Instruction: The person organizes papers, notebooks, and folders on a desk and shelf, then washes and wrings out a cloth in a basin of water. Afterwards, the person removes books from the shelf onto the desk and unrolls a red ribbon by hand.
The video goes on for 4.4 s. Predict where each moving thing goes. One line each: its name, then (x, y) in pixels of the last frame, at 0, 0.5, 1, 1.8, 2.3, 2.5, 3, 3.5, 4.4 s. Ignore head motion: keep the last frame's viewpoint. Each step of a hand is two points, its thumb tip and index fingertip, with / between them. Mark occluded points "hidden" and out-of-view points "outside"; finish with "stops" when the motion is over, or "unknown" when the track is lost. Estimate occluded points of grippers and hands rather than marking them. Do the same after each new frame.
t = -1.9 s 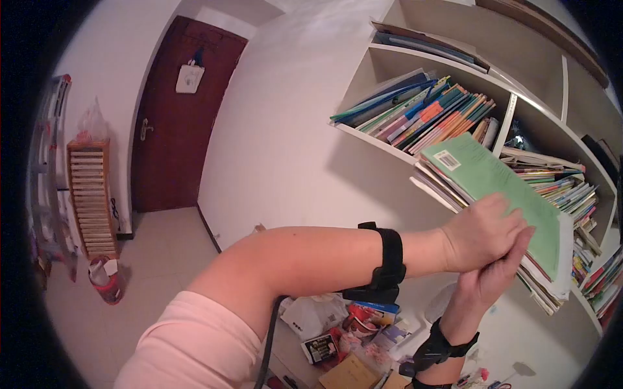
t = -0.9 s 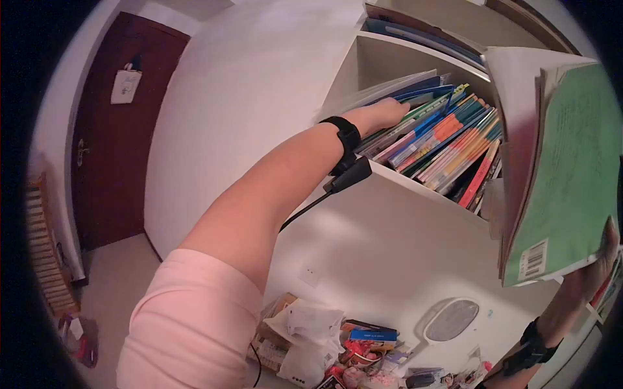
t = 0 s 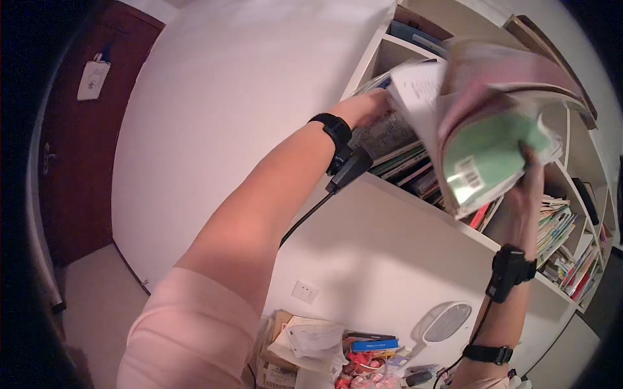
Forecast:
stack of workbooks with green cover: (487, 131) (449, 160) (437, 149) (396, 141) hidden hidden hidden hidden hidden
bunch of blue plastic folders: (380, 88) (407, 80) (406, 83) (398, 96) hidden hidden hidden hidden hidden
left hand: (404, 97)/(403, 104) (408, 75)/(405, 97) (416, 115)/(413, 103) (421, 128)/(410, 123) (397, 165)/(398, 135) (410, 202)/(420, 162) (445, 342)/(441, 334) outside outside
right hand: (523, 140)/(517, 131) (503, 146)/(499, 147) (490, 115)/(484, 111) (417, 112)/(438, 108) (499, 226)/(497, 212) (502, 333)/(504, 326) outside outside outside

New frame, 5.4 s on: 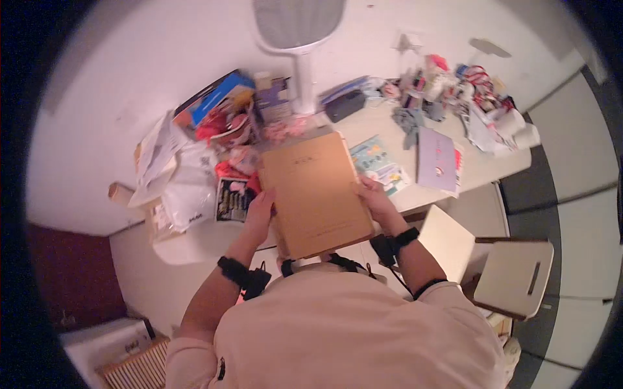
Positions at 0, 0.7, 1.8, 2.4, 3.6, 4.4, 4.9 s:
stack of large brown notebooks: (315, 194) (318, 168) (325, 171) (321, 157) (223, 128) hidden hidden
lavender booklet: (437, 159) (437, 159) (433, 161) (444, 153) (257, 160) hidden hidden
left hand: (276, 190)/(278, 188) (293, 181)/(293, 173) (300, 160)/(302, 153) (295, 171)/(298, 154) (223, 188)/(214, 165) unknown
right hand: (353, 185)/(347, 175) (424, 147)/(434, 142) (446, 170)/(452, 176) (469, 153)/(464, 149) (264, 160)/(266, 118) unknown

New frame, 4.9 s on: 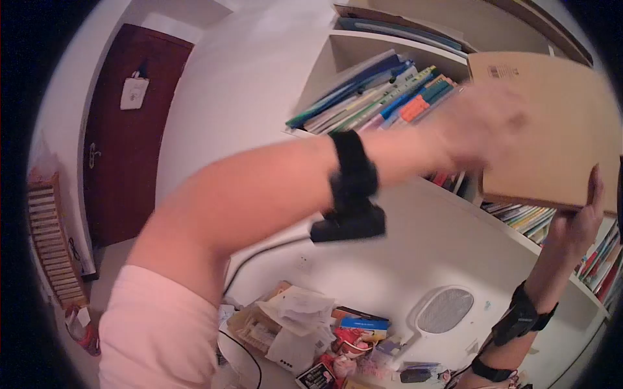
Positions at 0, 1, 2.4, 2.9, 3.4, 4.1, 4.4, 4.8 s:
stack of large brown notebooks: (550, 131) (548, 84) (395, 66) (380, 71) (348, 79) (363, 77) (366, 81) (370, 90)
bunch of blue plastic folders: (349, 86) (349, 86) (340, 67) (345, 65) (352, 65) (341, 70) (349, 71) (364, 72)
left hand: (518, 141)/(522, 120) (427, 143)/(436, 131) (339, 54)/(351, 67) (347, 74)/(345, 67) (344, 77)/(346, 69) (328, 85)/(346, 87) (339, 89)/(351, 91) (350, 88)/(348, 88)
right hand: (597, 176)/(592, 159) (588, 85)/(587, 85) (417, 37)/(425, 40) (389, 41)/(401, 42) (358, 51)/(374, 50) (382, 48)/(403, 54) (388, 47)/(407, 51) (385, 51)/(400, 55)

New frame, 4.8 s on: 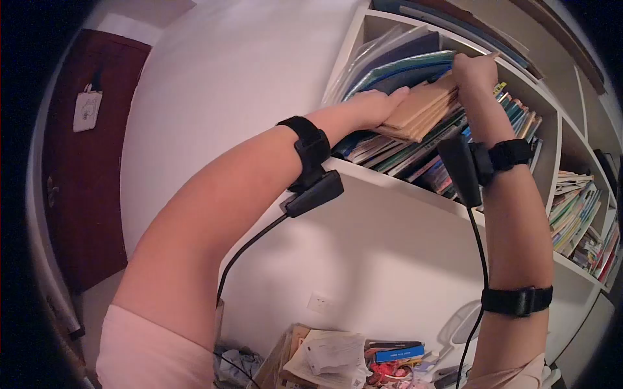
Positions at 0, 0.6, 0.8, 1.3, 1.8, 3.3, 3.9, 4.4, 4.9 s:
stack of large brown notebooks: (430, 100) (386, 104) (404, 92) (421, 90) (434, 96) hidden hidden hidden hidden
bunch of blue plastic folders: (394, 70) (388, 56) (386, 63) (386, 63) (386, 63) hidden hidden hidden hidden
left hand: (410, 96)/(392, 92) (411, 89)/(387, 97) (419, 137)/(394, 99) (420, 149)/(392, 98) (428, 137)/(405, 106) (371, 106)/(351, 91) (432, 326)/(434, 306) outside outside
right hand: (458, 52)/(469, 59) (397, 66)/(431, 66) (419, 76)/(434, 72) (492, 180)/(493, 165) (512, 152)/(513, 138) (526, 217)/(525, 200) outside outside outside

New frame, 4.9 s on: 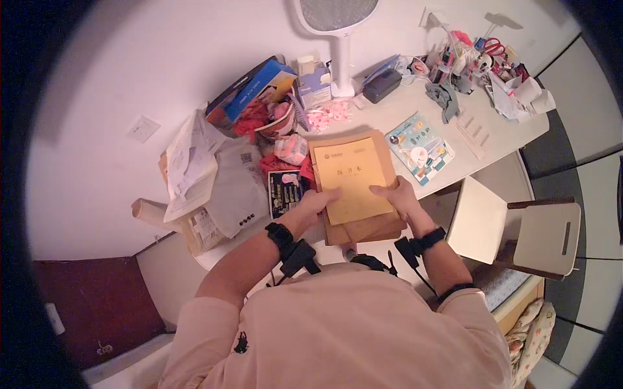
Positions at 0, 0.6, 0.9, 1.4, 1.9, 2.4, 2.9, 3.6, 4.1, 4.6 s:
notebook stack with yellow top cover: (356, 185) (371, 175) (376, 179) (365, 145) (360, 125) (372, 133) (379, 150) (367, 140) hidden hidden
light blue illustrated booklet: (420, 148) (420, 148) (420, 148) (432, 147) (383, 145) (377, 158) (372, 162) (366, 168) (224, 163) hidden
left hand: (339, 188)/(337, 190) (347, 194)/(332, 170) (345, 190)/(333, 167) (350, 160)/(340, 143) (357, 160)/(343, 142) (356, 172)/(340, 144) (355, 179)/(331, 141) (343, 175)/(324, 148) (145, 227)/(117, 175) unknown
right hand: (373, 187)/(385, 180) (386, 195)/(397, 167) (400, 176)/(402, 152) (422, 162)/(423, 150) (358, 178)/(368, 153) (398, 170)/(412, 145) (388, 168)/(390, 154) (381, 169)/(387, 150) (298, 109)/(291, 39) unknown

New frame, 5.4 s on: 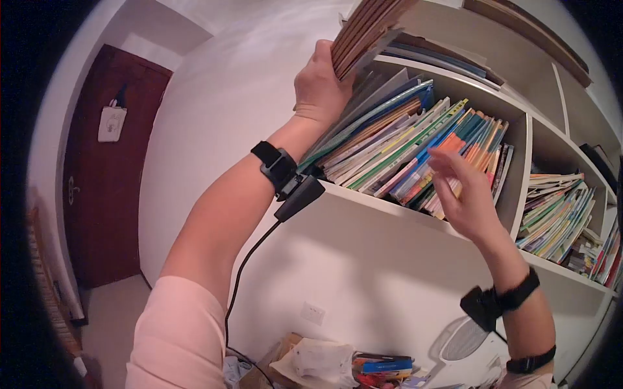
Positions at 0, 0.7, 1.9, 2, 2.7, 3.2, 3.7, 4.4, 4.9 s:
notebook stack with yellow top cover: (370, 29) (343, 48) (380, 89) (380, 83) (370, 102) (373, 103) (372, 100) hidden hidden
light blue illustrated booklet: (375, 51) (350, 65) (372, 112) (373, 103) (355, 125) (353, 124) (384, 104) hidden hidden
bunch of blue plastic folders: (368, 112) (358, 139) (417, 105) (417, 105) (409, 109) (409, 109) (409, 109) hidden hidden
left hand: (352, 68)/(333, 46) (344, 83)/(316, 66) (347, 128)/(341, 105) (353, 119)/(344, 98) (349, 135)/(338, 114) (349, 134)/(347, 115) (351, 128)/(340, 108) (357, 319)/(370, 271) (395, 364)/(396, 337)
right hand: (434, 178)/(433, 150) (360, 122)/(368, 125) (366, 130)/(371, 128) (363, 128)/(370, 127) (366, 118)/(367, 100) (360, 120)/(360, 98) (478, 170)/(486, 142) outside outside

